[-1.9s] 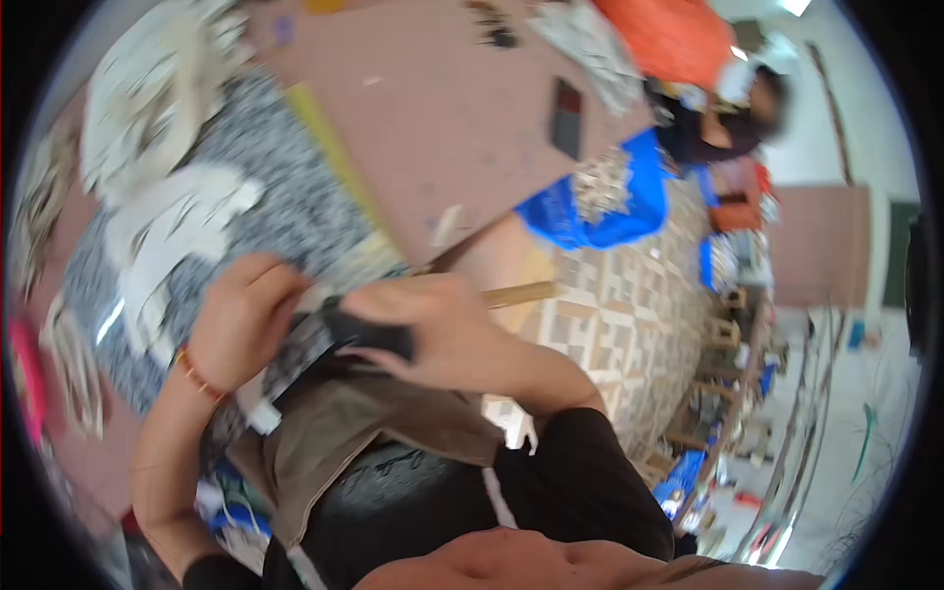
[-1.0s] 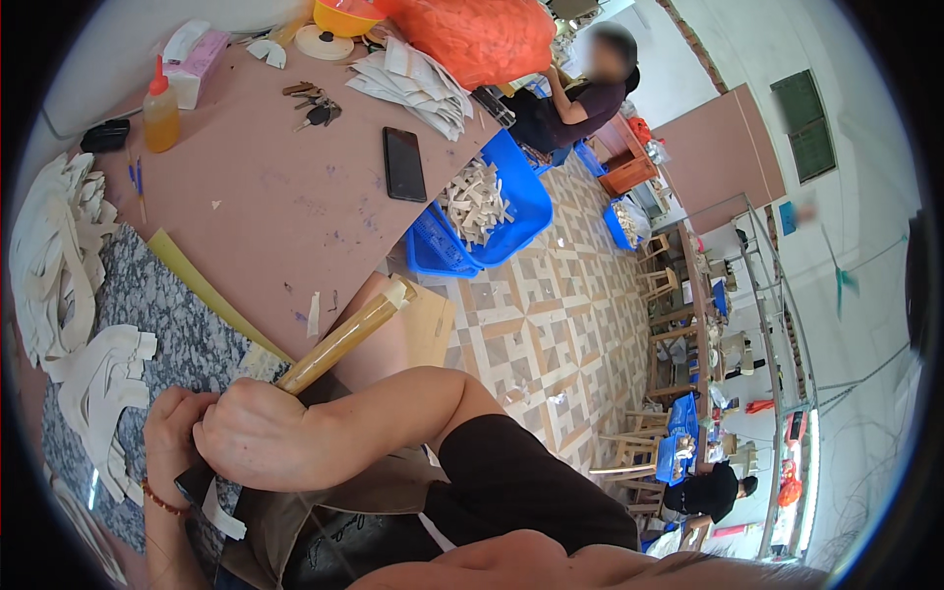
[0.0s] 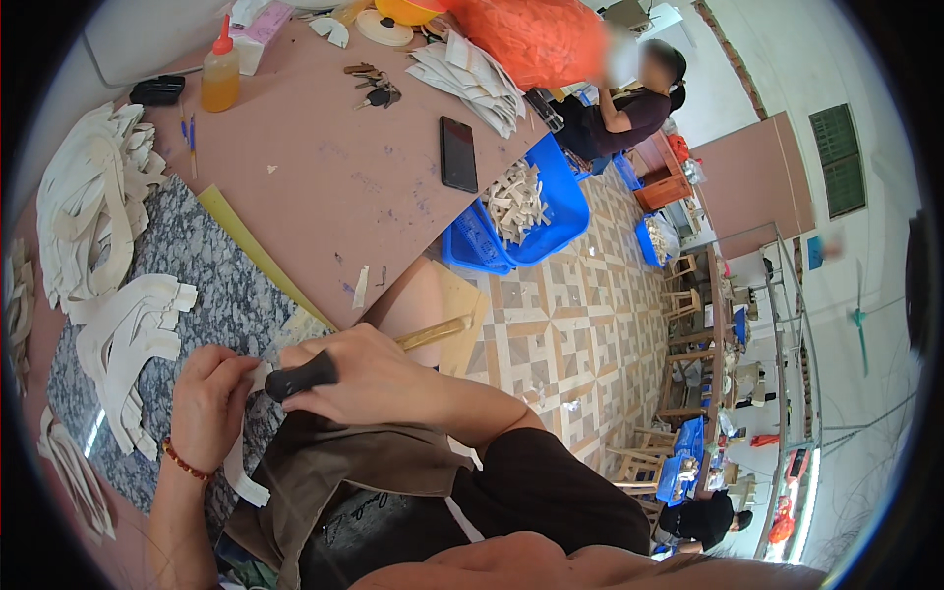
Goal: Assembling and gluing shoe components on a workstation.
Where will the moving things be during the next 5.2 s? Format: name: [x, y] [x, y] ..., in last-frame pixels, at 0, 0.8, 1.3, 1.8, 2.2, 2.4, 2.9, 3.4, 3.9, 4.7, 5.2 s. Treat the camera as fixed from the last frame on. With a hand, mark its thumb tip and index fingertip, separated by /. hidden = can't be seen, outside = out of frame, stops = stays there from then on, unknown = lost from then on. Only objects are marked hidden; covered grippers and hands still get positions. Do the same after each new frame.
black-headed hammer with wooden handle: [310, 375] [320, 346] [312, 361] [362, 351] [350, 365] [344, 366] [339, 368] [341, 370] [306, 373] [298, 361] [301, 358]
curved white shoe strip: [236, 457] [229, 453] [232, 477] [221, 473] [223, 483] [223, 489] [224, 490] [225, 492] [243, 433] [229, 448] [245, 437]
left hand: [241, 384]/[247, 368] [243, 400]/[252, 379] [249, 411]/[257, 380] [226, 411]/[237, 379] [228, 407]/[237, 380] [226, 408]/[237, 384] [223, 405]/[232, 381] [223, 406]/[232, 382] [257, 387]/[251, 370] [235, 405]/[241, 391] [251, 400]/[248, 383]
right hand: [288, 407]/[299, 378] [292, 376]/[291, 350] [285, 392]/[284, 361] [262, 409]/[268, 396] [260, 412]/[263, 401] [258, 412]/[260, 401] [252, 413]/[256, 403] [250, 416]/[255, 404] [289, 388]/[293, 375] [271, 383]/[274, 359] [272, 387]/[288, 363]

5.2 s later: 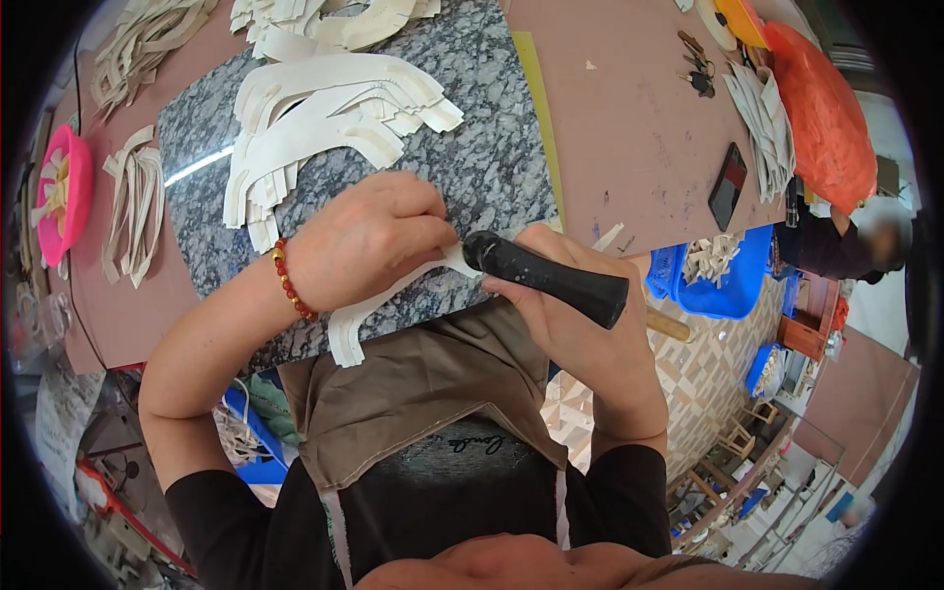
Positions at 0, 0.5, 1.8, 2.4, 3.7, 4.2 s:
black-headed hammer with wooden handle: [549, 277] [537, 265] [544, 261] [470, 270] [595, 310] [593, 308]
curved white shoe strip: [389, 292] [379, 300] [446, 255] [354, 284] [373, 261] [397, 253]
left hand: [428, 260]/[443, 243] [415, 264]/[433, 248] [408, 268]/[424, 250] [371, 237]/[375, 228] [411, 218]/[417, 214] [385, 254]/[423, 229]
right hand: [487, 279]/[526, 268] [488, 270]/[512, 250] [476, 267]/[499, 245] [431, 280]/[481, 254] [455, 288]/[494, 267] [461, 286]/[484, 262]

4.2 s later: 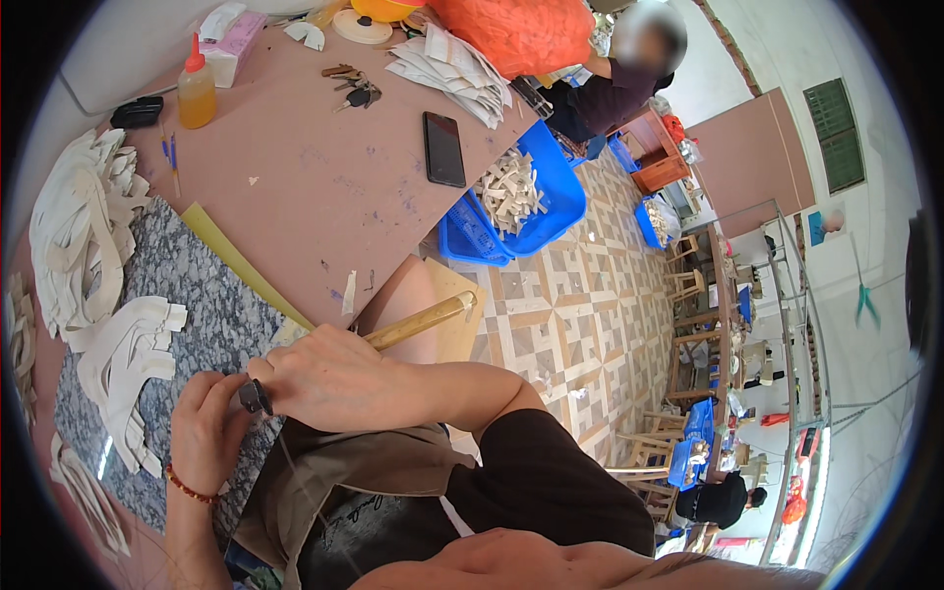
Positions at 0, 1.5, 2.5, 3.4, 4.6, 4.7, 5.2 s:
black-headed hammer with wooden handle: [375, 341] [362, 353] [351, 355] [353, 361] [346, 368] stops
curved white shoe strip: [239, 410] [233, 438] [224, 435] [231, 440] hidden hidden hidden
right hand: [276, 402]/[275, 376] [269, 407]/[271, 394] [261, 413]/[267, 401] [262, 433]/[269, 406] [265, 419]/[268, 411] stops

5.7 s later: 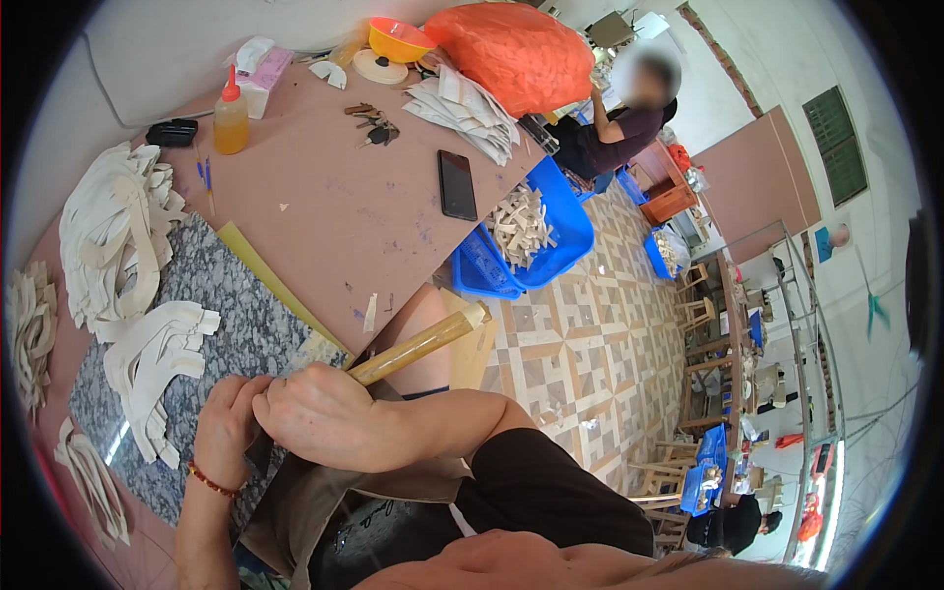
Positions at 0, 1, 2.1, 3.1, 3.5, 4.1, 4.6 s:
black-headed hammer with wooden handle: [366, 373] [366, 370] [393, 368] [394, 365] [315, 409] [330, 351] [313, 351]
left hand: [257, 418]/[266, 382] [256, 421]/[266, 386] [256, 417]/[262, 392] [255, 432]/[257, 415] [268, 422]/[270, 407] [272, 410]/[267, 381] [265, 431]/[265, 397]
right hand: [282, 420]/[287, 409] [279, 423]/[285, 406] [298, 416]/[303, 394] [302, 419]/[304, 397] [316, 416]/[307, 388] [309, 385]/[307, 359] [285, 394]/[295, 365]

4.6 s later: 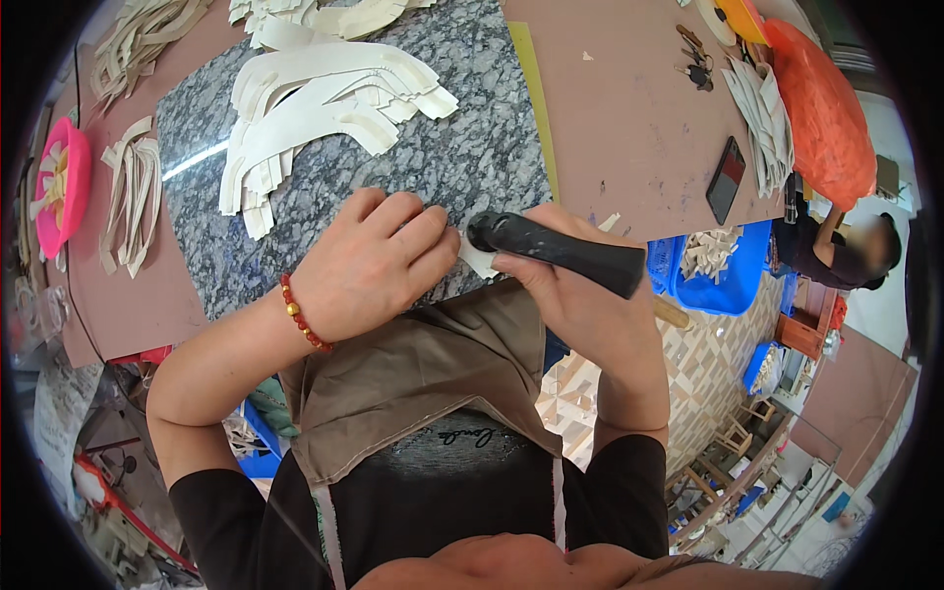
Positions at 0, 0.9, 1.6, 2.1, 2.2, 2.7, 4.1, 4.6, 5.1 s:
black-headed hammer with wooden handle: [561, 251] [567, 254] [559, 262] [515, 291] [536, 264] [469, 334] [504, 247] stops
curved white shoe strip: [470, 254] [489, 255] [473, 256] [437, 268] [439, 268] [469, 256] [400, 275] [402, 271] [392, 268]
left hand: [416, 269]/[449, 239] [438, 282]/[470, 248] [433, 280]/[451, 257] [407, 304]/[420, 274] [398, 309]/[410, 278] [386, 321]/[393, 290] [382, 265]/[387, 255] [388, 260]/[391, 254] [379, 277]/[386, 253]
right hand: [492, 264]/[526, 245] [511, 259]/[545, 247] [506, 269]/[530, 250] [480, 287]/[497, 269] [491, 277]/[504, 260] [445, 324]/[454, 298] [458, 268]/[477, 254] stops

